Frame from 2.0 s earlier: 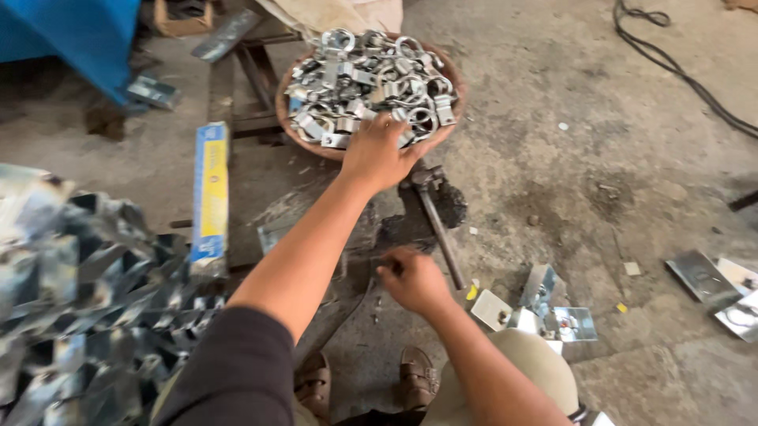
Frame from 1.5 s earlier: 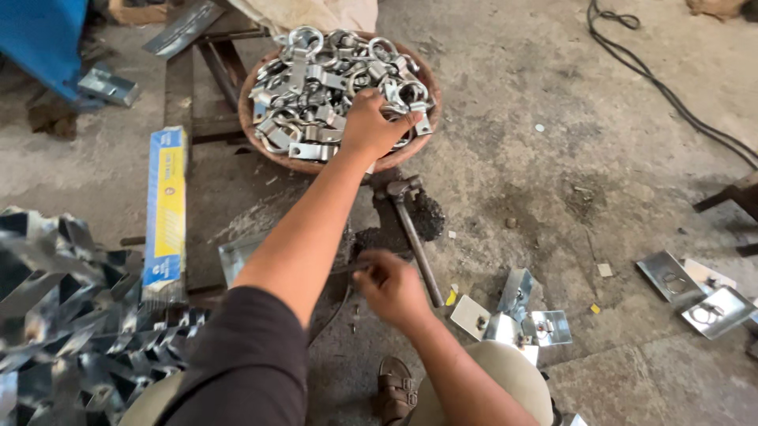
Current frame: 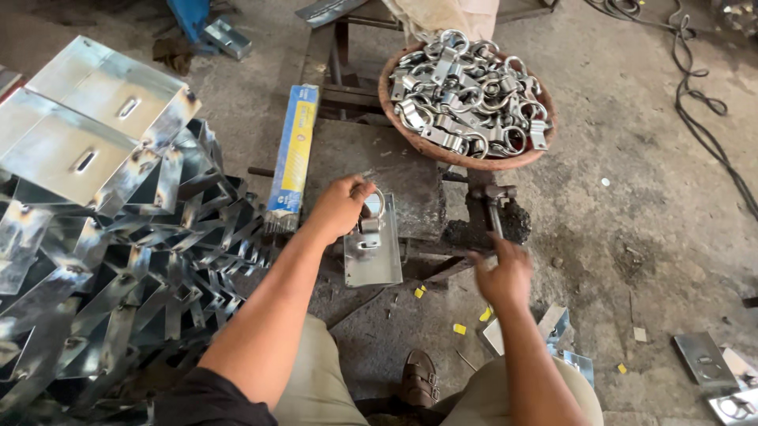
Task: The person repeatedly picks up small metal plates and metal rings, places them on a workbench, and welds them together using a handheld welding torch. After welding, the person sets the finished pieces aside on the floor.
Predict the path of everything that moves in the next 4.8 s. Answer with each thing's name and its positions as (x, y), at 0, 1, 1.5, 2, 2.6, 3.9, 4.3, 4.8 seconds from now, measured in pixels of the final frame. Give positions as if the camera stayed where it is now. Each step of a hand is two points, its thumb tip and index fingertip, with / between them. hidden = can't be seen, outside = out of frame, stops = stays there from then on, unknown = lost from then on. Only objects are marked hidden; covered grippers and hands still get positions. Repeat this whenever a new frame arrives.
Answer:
shallow slotted metal box plate: (372, 248) (372, 248) (372, 248) (372, 251) (379, 202) (386, 194) stops
metal ring with clip: (372, 215) (376, 223) (376, 224) (376, 222) (376, 194) hidden hidden hidden
steel-handled hammer: (493, 215) (648, 335) (546, 260) (405, 283) (489, 219) (493, 229) stops
welding electrode holder with cable: hidden hidden hidden hidden hidden (720, 313) (495, 277) (472, 278)
left hand: (373, 190)/(371, 194) (379, 200)/(373, 194) (378, 209)/(374, 197) (371, 208)/(367, 192) (369, 252)/(366, 229) (379, 176)/(371, 173) stops
right hand: (470, 257)/(487, 238) (551, 316)/(568, 290) (503, 320)/(503, 308) (434, 316)/(444, 299) (491, 266)/(499, 242) outside/(755, 293) (471, 274)/(500, 261) (444, 279)/(465, 265)

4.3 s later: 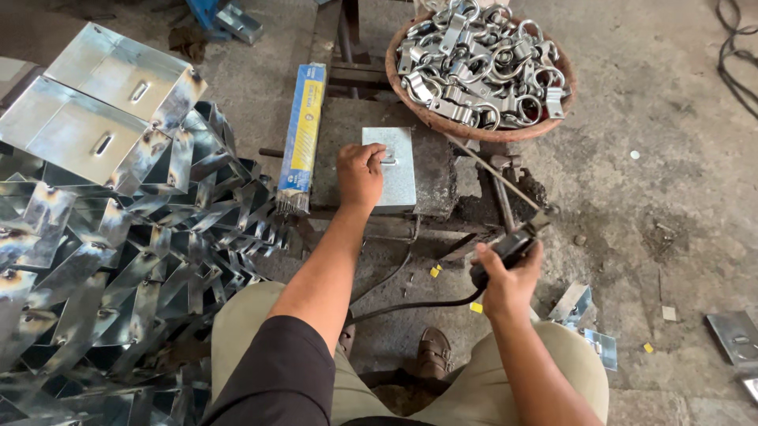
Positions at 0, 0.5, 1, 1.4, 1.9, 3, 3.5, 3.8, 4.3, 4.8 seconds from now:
shallow slotted metal box plate: (391, 169) (392, 166) (391, 166) (391, 163) (391, 164) (394, 168) (387, 162) (391, 156) (398, 155) (395, 175)
metal ring with clip: hidden hidden hidden hidden hidden hidden (387, 154) (394, 167) (402, 154) (398, 169)
welding electrode holder with cable: (509, 248) (485, 250) (477, 247) (475, 245) (475, 245) (532, 246) (528, 245) (535, 248) (535, 248) (509, 248)
left hand: (381, 152)/(382, 149) (383, 152)/(382, 148) (380, 151)/(381, 147) (378, 151)/(379, 146) (377, 151)/(380, 145) (377, 151)/(366, 143) (415, 197)/(363, 175) (343, 194)/(384, 187) (366, 178)/(378, 170) (349, 209)/(351, 151)
right hand: (484, 246)/(515, 233) (455, 252)/(477, 238) (450, 252)/(471, 240) (445, 253)/(469, 245) (445, 252)/(469, 245) (524, 230)/(534, 232) (521, 232)/(533, 229) (529, 233)/(540, 234) (527, 237)/(544, 234) (491, 242)/(507, 229)

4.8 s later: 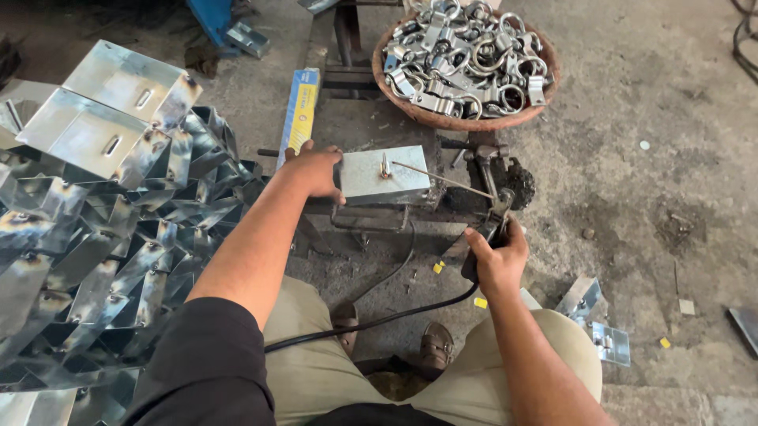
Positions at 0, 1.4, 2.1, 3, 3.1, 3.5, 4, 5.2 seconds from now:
welding electrode holder with cable: (489, 237) (483, 228) (481, 224) (349, 255) (347, 255) (349, 257) (350, 257) (393, 228)
left hand: (339, 207)/(340, 154) (348, 204)/(343, 148) (369, 210)/(352, 162) (433, 332)/(435, 304) (433, 332)/(435, 305) (433, 333)/(434, 309) (436, 334)/(434, 315) (422, 379)/(411, 366)
right hand: (470, 232)/(487, 219) (466, 227)/(479, 211) (470, 224)/(481, 213) (364, 277)/(366, 241) (362, 276)/(363, 241) (367, 273)/(368, 238) (372, 272)/(371, 235) (445, 233)/(455, 205)

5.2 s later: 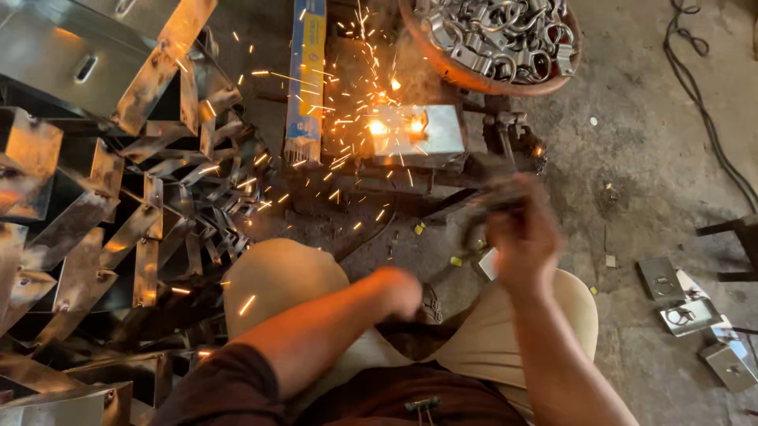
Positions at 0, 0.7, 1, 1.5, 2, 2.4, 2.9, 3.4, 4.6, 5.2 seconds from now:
shallow slotted metal box plate: (417, 133) (390, 117) (381, 104) (680, 252) (757, 364) hidden hidden hidden hidden hidden
welding electrode holder with cable: (500, 201) (572, 335) stops
shallow slotted metal box plate: hidden hidden hidden hidden hidden hidden outside outside (381, 186) (381, 186)
left hand: (431, 342)/(414, 329) (359, 159)/(360, 75) (381, 167)/(383, 99) (728, 305)/outside (435, 180)/(432, 167) (189, 103)/(166, 78) outside outside (499, 57)/(480, 34) (426, 123)/(422, 127)
right hand: (504, 206)/(516, 178) (558, 335)/(531, 326) (549, 338)/(538, 341) (550, 338)/(544, 346) (630, 331)/(622, 334) (582, 182)/(576, 183) (459, 197)/(457, 198) (456, 211)/(454, 208) (403, 212)/(416, 183) (435, 196)/(481, 156)

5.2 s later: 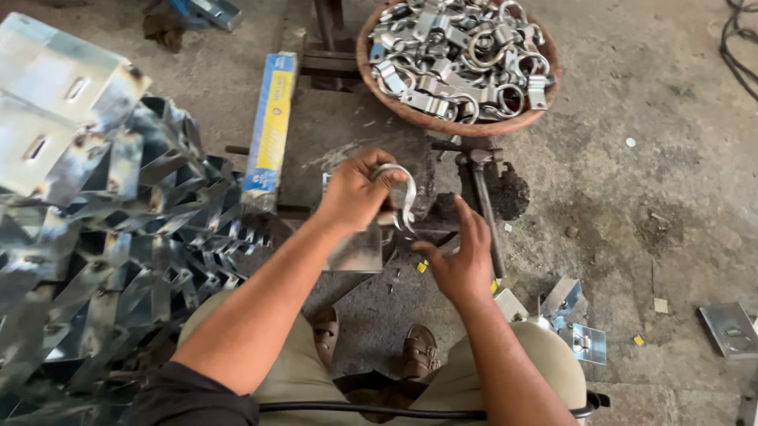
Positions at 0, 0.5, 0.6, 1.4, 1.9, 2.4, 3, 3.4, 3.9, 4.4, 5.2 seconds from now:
steel-handled hammer: (484, 204) (492, 196) (499, 196) (394, 260) (428, 279) (487, 202) (474, 216) stops
welding electrode holder with cable: (596, 401) (596, 401) (596, 401) (596, 401) (596, 401) (596, 401) (596, 401) (601, 400) (634, 276) (467, 256) (448, 243)
shallow slotted metal box plate: (353, 243) (353, 243) (353, 243) (353, 243) (364, 233) (350, 181) (366, 183) (364, 180) (364, 181) (358, 172) (363, 167)
metal ring with clip: (397, 198) (366, 204) (369, 202) (374, 209) (369, 214) (358, 175) hidden hidden hidden hidden (364, 162)
left hand: (399, 175)/(398, 178) (377, 183)/(374, 178) (379, 184)/(374, 178) (387, 197)/(383, 187) (365, 192)/(357, 177) (360, 237)/(358, 216) (366, 162)/(361, 161) (365, 162)/(364, 158) (361, 159)/(362, 158) (350, 156)/(345, 156) (357, 153)/(333, 138)
right hand: (424, 243)/(467, 200) (492, 236)/(507, 220) (494, 239)/(509, 226) (444, 312)/(459, 289) (479, 300)/(495, 296) (507, 241)/(515, 216) (617, 322)/(640, 311) (569, 380)/(562, 381) (679, 272)/(637, 238) (447, 246)/(474, 232) (422, 250)/(449, 233)

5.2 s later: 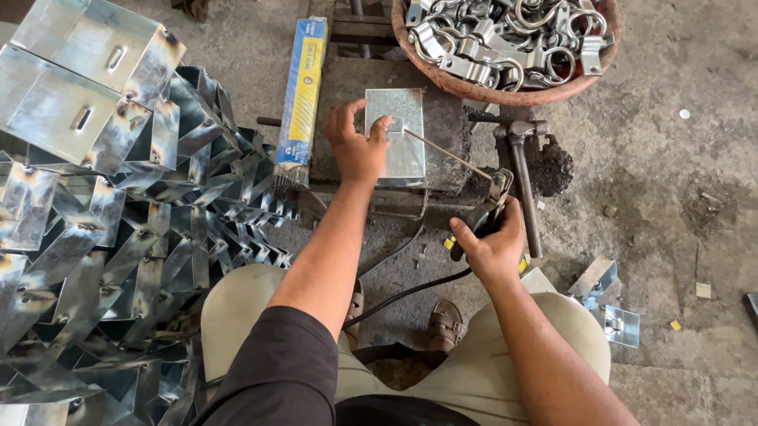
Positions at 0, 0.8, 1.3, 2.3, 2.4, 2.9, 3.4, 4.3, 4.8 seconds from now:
welding electrode holder with cable: (486, 213) (483, 212) (480, 213) (517, 219) (519, 219) (531, 238) (543, 235) (543, 234) (508, 233)
shallow slotted metal box plate: (396, 134) (396, 132) (395, 134) (391, 137) (391, 137) (377, 119) (387, 134) (366, 150) (389, 166)
metal ring with clip: (397, 129) hidden hidden (392, 130) (392, 130) (394, 149) (384, 146) (366, 143) (389, 160)
left hand: (388, 120)/(364, 104) (383, 122)/(362, 102) (379, 125)/(359, 103) (374, 119)/(347, 105) (385, 140)/(343, 125) (366, 155)/(346, 150) (336, 179)/(402, 176) (327, 190)/(322, 110) (345, 205)/(343, 128)
right hand: (455, 220)/(484, 204) (455, 221)/(482, 211) (453, 220)/(482, 210) (490, 204)/(514, 191) (493, 203)/(516, 192) (508, 206)/(532, 194) (516, 206)/(539, 197) (515, 205)/(539, 191) (473, 232)/(504, 198)

